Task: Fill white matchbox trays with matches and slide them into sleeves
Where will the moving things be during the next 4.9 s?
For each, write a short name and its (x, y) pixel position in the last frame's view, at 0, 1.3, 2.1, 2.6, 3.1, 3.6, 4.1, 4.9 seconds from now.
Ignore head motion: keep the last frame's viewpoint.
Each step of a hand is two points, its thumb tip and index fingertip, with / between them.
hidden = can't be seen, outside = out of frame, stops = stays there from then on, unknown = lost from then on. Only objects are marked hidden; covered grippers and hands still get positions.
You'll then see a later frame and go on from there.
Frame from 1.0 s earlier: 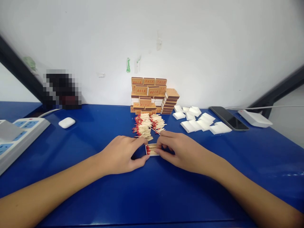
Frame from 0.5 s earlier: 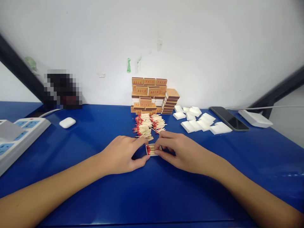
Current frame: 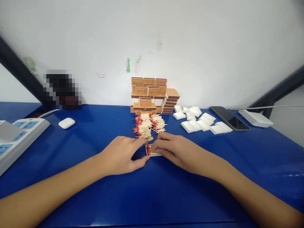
red-tipped match: hidden (161, 131) (163, 133) (153, 146) hidden hidden hidden hidden
red-tipped match: hidden hidden hidden hidden hidden (162, 131) (156, 138) (152, 146)
right hand: (158, 150)/(154, 154) (164, 133)/(160, 134) (167, 132)/(167, 135) (156, 147)/(157, 149) (167, 132)/(165, 133) (167, 131)/(165, 132) (163, 136)/(165, 140) (158, 145)/(155, 149)

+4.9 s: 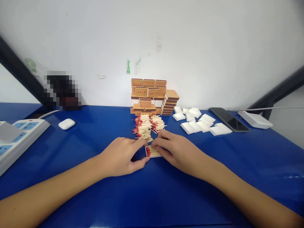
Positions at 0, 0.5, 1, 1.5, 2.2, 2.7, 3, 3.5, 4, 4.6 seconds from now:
white matchbox tray: (153, 152) (153, 151) (153, 151) (153, 151) (152, 149) (152, 149) (150, 145) (147, 142) stops
brown matchbox sleeve: (172, 94) (172, 94) (172, 94) (172, 94) (177, 133) (173, 137) (169, 142) (164, 141) (162, 138) (161, 138)
left hand: (146, 157)/(145, 149) (146, 157)/(146, 147) (147, 157)/(147, 146) (146, 157)/(146, 148) (146, 156)/(145, 148) (145, 155)/(145, 146) (143, 154)/(143, 144) (140, 150)/(141, 141) stops
right hand: (157, 147)/(155, 150) (183, 125)/(189, 126) (183, 128)/(187, 129) (167, 97)/(178, 97) (173, 135)/(188, 138) (178, 144)/(178, 137) (176, 150)/(172, 141) (169, 150)/(166, 139) (165, 145)/(162, 133) (165, 144)/(161, 132)

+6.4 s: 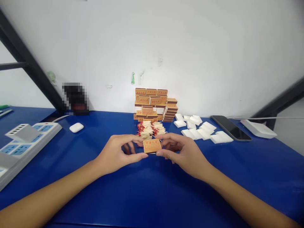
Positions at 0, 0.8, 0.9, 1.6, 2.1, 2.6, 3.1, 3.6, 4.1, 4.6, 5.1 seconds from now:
brown matchbox sleeve: (152, 146) (129, 111) stops
white matchbox tray: (188, 134) (188, 134) (188, 134) (189, 134) (171, 143) (155, 164) (153, 166) (158, 172) (160, 174) (157, 169) (147, 160)
left hand: (147, 156)/(145, 143) (128, 115)/(124, 113) (130, 114)/(126, 112) (128, 126)/(124, 125) (150, 152)/(144, 144) (150, 172)/(142, 162) (147, 174)/(140, 167) (150, 181)/(145, 172) (152, 182)/(146, 173) (150, 176)/(144, 169) (141, 165)/(138, 160)
right hand: (156, 153)/(154, 140) (185, 122)/(187, 128) (186, 122)/(188, 128) (187, 131)/(194, 133) (177, 148)/(175, 150) (166, 145)/(167, 148) (153, 153)/(153, 148) (153, 151)/(153, 148) (152, 149)/(152, 146) (154, 150)/(157, 151) (157, 150)/(161, 153)

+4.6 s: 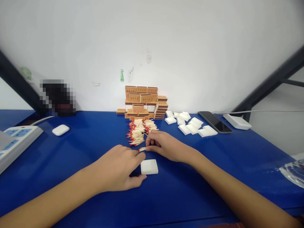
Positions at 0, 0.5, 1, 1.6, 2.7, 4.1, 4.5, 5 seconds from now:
white matchbox tray: (149, 167) (139, 159) (142, 156) (146, 158) (147, 156) (146, 151) stops
few red-tipped matches: (143, 149) (145, 147) (147, 148) (145, 159) (144, 157) (144, 157) hidden hidden
small bunch of red-tipped matches: hidden hidden hidden hidden (151, 125) (152, 134) (147, 146) (146, 151)
left hand: (142, 174)/(137, 168) (133, 165)/(130, 160) (136, 162)/(132, 157) (140, 164)/(138, 155) (142, 163)/(140, 155) (142, 158)/(141, 149) (143, 159)/(134, 156) (144, 159)/(140, 150)
right hand: (146, 148)/(149, 149) (149, 148)/(153, 150) (152, 150)/(154, 151) (152, 159)/(153, 160) (157, 131)/(151, 125) (155, 135)/(156, 137) (148, 147)/(149, 149) (152, 150)/(149, 152)

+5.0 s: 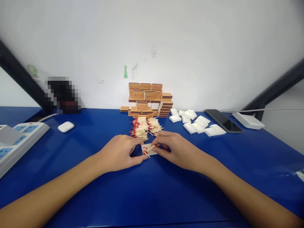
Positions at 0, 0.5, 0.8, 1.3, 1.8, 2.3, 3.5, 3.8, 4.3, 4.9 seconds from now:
right hand: (155, 148)/(153, 150) (156, 148)/(153, 149) (157, 148)/(154, 151) (154, 149)/(155, 153) (150, 151)/(150, 151) (148, 155)/(151, 157) (154, 148)/(156, 151) (153, 149)/(153, 152) (155, 148)/(153, 150) (156, 151)/(155, 151)

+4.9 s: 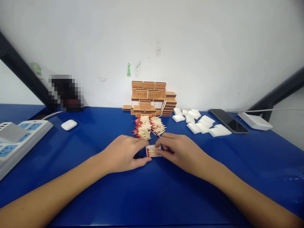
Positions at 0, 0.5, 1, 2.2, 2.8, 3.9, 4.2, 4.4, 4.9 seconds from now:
red-tipped match: hidden hidden hidden hidden hidden (158, 133) (154, 149) (154, 150) hidden
right hand: (159, 151)/(158, 151) (157, 148)/(158, 151) (165, 133)/(163, 134) (158, 151)/(156, 153) (158, 150)/(158, 152) (163, 133)/(165, 136) (162, 146)/(163, 149) (161, 146)/(160, 147) (161, 137)/(164, 140)

